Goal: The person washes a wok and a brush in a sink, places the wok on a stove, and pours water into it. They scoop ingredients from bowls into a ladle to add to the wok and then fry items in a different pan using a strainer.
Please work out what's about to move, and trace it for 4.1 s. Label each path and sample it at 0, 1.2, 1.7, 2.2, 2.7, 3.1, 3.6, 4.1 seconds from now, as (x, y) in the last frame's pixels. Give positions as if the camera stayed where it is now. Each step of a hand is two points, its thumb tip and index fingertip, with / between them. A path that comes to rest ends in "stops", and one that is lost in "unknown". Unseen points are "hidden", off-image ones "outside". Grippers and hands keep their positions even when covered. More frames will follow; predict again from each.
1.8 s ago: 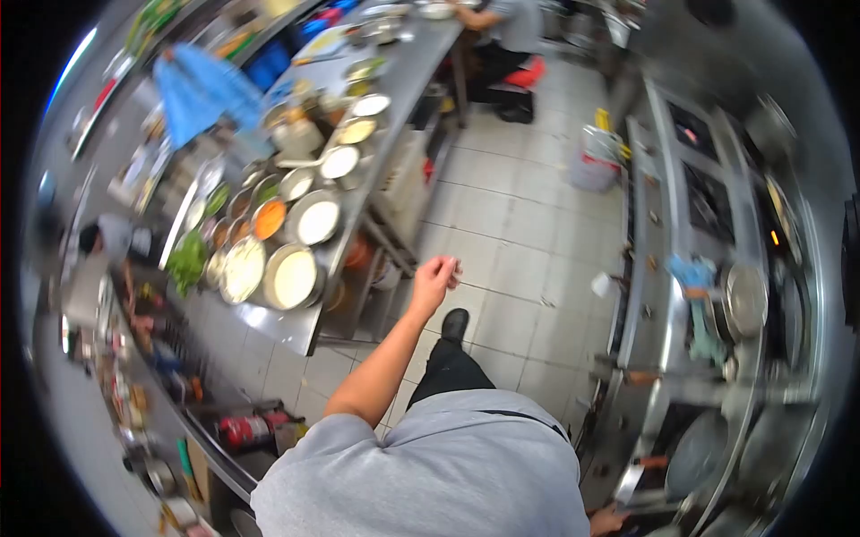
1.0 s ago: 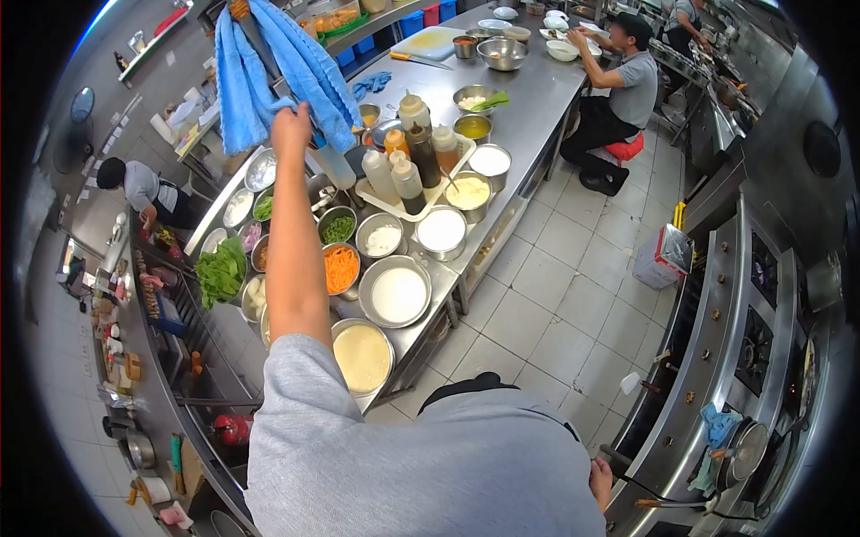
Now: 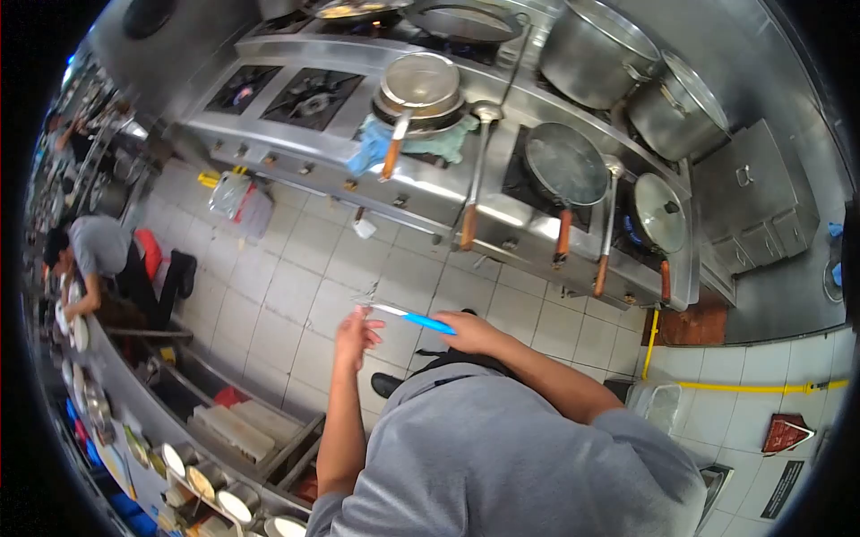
blue long-neck gas lighter: (417, 320) (575, 226) (570, 222) (498, 332) (250, 464) hidden hidden hidden
left hand: (357, 310)/(370, 315) (508, 246)/(513, 245) (424, 298)/(439, 310) (349, 388)/(355, 389) (235, 490)/(233, 481) unknown
right hand: (448, 339)/(434, 323) (574, 233)/(577, 224) (567, 232)/(573, 224) (500, 352)/(508, 338) (277, 438)/(275, 431) (303, 404)/(303, 398) (371, 327)/(373, 321) (569, 282)/(579, 277)

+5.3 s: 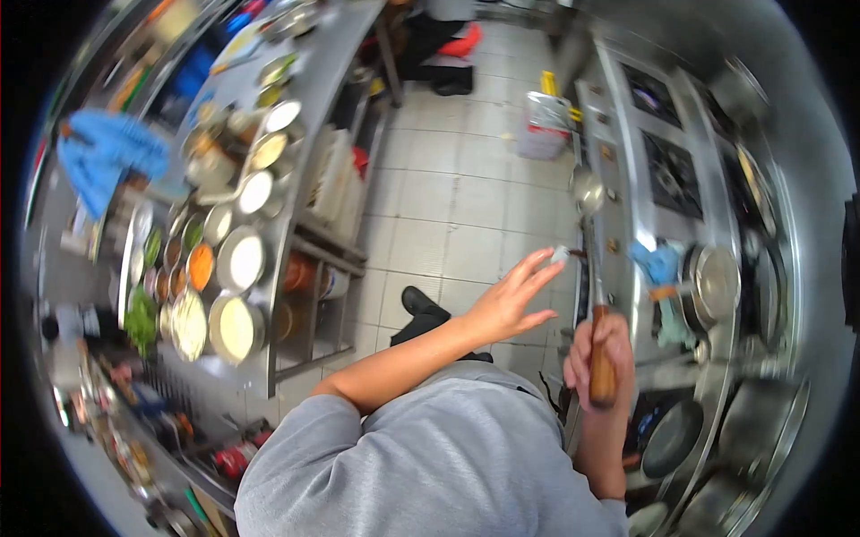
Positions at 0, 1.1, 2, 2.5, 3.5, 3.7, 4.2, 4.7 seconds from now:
steel ladle with wooden handle: (597, 289) (216, 297) (226, 237) (218, 241) (217, 216) (220, 251) (224, 269) (215, 263)
small metal spoon: hidden (232, 147) (255, 78) (260, 91) (232, 94) (246, 114) (255, 128) (256, 127)
left hand: (548, 311)/(561, 268) (182, 328)/(185, 326) (177, 245)/(180, 249) (170, 253)/(173, 256) (178, 222)/(179, 228) (176, 256)/(179, 262) (178, 275)/(182, 280) (174, 271)/(176, 273)
right hand: (602, 347)/(597, 325) (239, 154)/(243, 149) (286, 81)/(282, 87) (276, 93)/(280, 99) (249, 92)/(250, 100) (255, 110)/(260, 115) (260, 116)/(263, 124) (262, 111)/(265, 120)

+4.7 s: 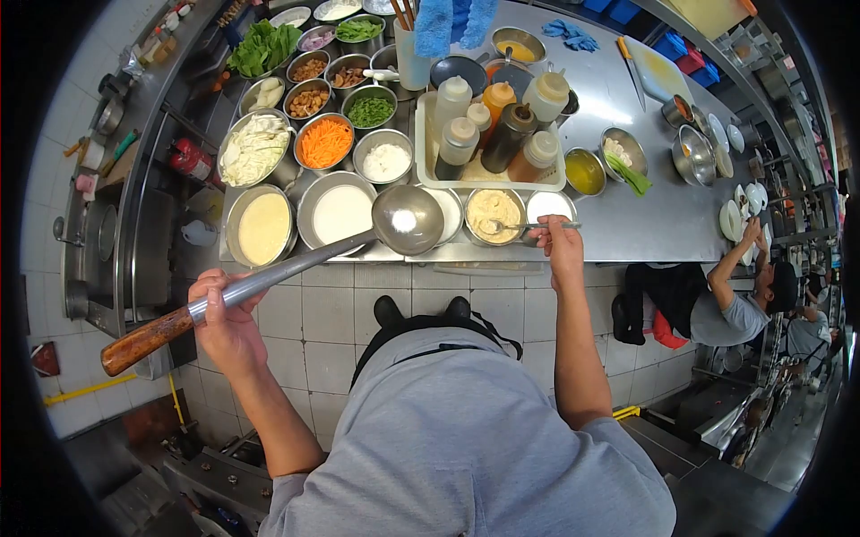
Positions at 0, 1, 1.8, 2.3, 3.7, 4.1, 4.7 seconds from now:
steel ladle with wooden handle: (282, 271) (227, 291) (243, 254) (356, 290) outside outside outside
small metal spoon: (521, 226) (456, 215) (506, 217) (534, 251) hidden hidden hidden
squeeze bottle of dark sauce: (456, 148) (456, 148) (456, 148) (456, 148) (438, 128) (347, 413) outside
left hand: (213, 290)/(219, 281) (163, 331)/(166, 321) (187, 262)/(194, 252) (277, 279)/(289, 262) (458, 141)/(451, 113) unknown
right hand: (553, 216)/(539, 220) (468, 204)/(461, 210) (519, 211)/(518, 212) (558, 431)/(520, 409) outside unknown

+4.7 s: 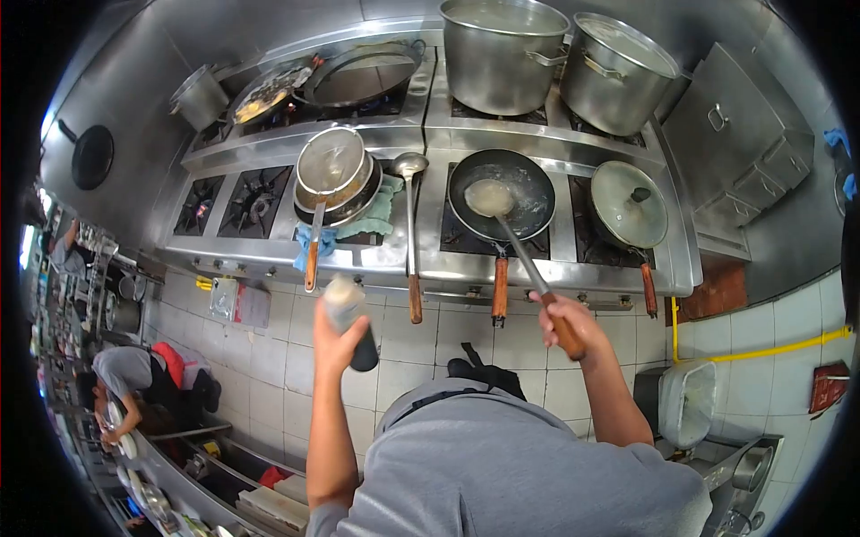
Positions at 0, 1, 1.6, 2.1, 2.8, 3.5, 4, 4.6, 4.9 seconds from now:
steel ladle with wooden handle: (524, 258) (550, 247) (540, 264) (545, 263) (601, 235) (677, 251) hidden hidden hidden
squeeze bottle of dark sauce: (351, 324) (429, 249) (352, 367) (339, 397) (421, 389) (358, 423) (297, 536) outside outside
left hand: (364, 320)/(338, 294) (452, 252)/(429, 224) (363, 365)/(345, 343) (347, 398)/(327, 377) (435, 386)/(405, 372) (364, 416)/(332, 412) unknown
right hand: (557, 307)/(538, 295) (560, 320)/(569, 292) (557, 320)/(547, 307) (546, 324)/(558, 298) (633, 323)/(639, 285) (671, 303)/(678, 284) unknown

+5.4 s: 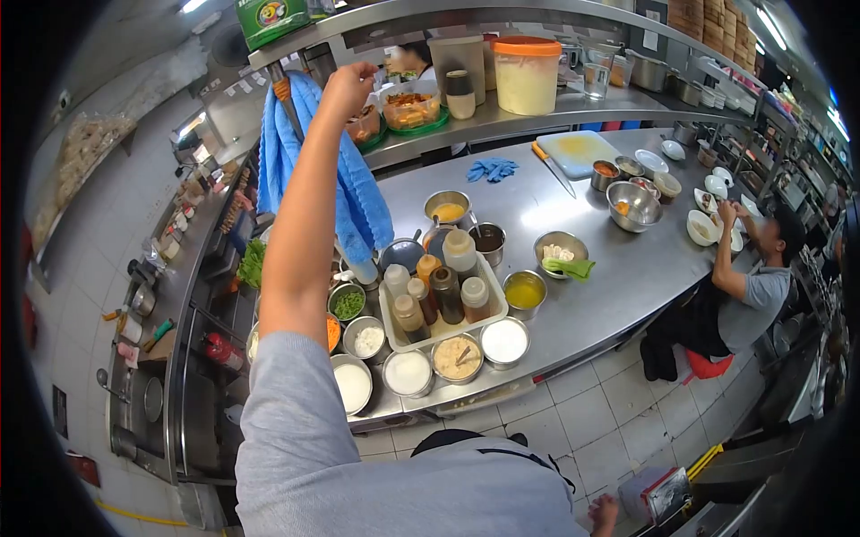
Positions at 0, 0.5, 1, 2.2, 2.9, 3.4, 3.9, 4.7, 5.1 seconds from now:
gold foil seasoning packet: hidden hidden hidden hidden (446, 215) (459, 286) (449, 303) (394, 170) hidden
left hand: (374, 77)/(374, 70) (392, 99)/(397, 94) (408, 83)/(417, 73) (358, 108)/(365, 99) (437, 212)/(440, 204) (453, 296)/(454, 260) (447, 311)/(455, 280) (391, 172)/(396, 150) (409, 70)/(400, 56)
right hand: (601, 496)/(602, 494) (584, 503)/(584, 502) (607, 460)/(608, 456) (534, 353)/(536, 339) (483, 274)/(495, 245) (469, 280)/(470, 277) (455, 319)/(451, 306) (519, 327)/(519, 320) (598, 409)/(598, 405)

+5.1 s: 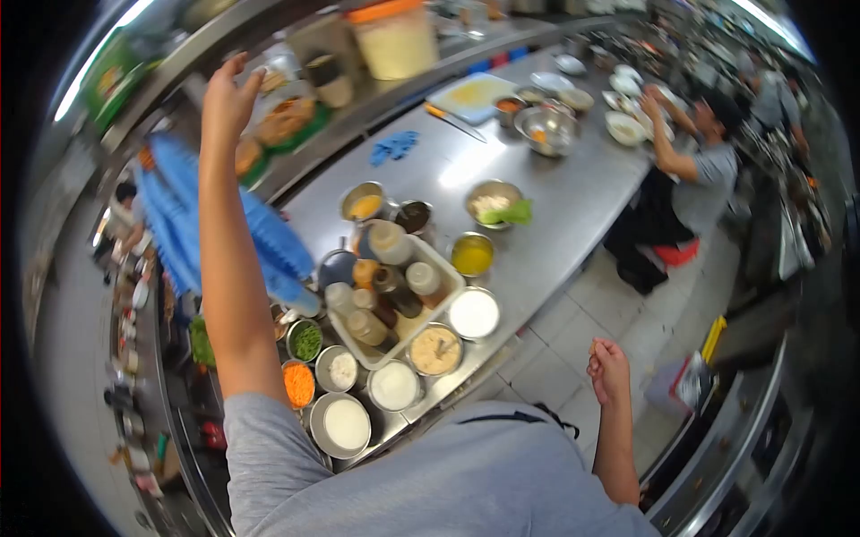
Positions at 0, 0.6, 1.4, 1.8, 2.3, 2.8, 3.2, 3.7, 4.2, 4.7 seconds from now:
small steel mixing bowl: (493, 204) (497, 207) (626, 285) outside hidden hidden hidden outside (601, 299) hidden
green bok choy: (508, 213) (500, 213) (613, 282) outside outside hidden hidden hidden hidden hidden
left hand: (264, 78)/(251, 68) (475, 204)/(469, 206) (597, 257)/(595, 252) outside unknown
right hand: (598, 345)/(596, 341) (584, 527)/(583, 526) unknown

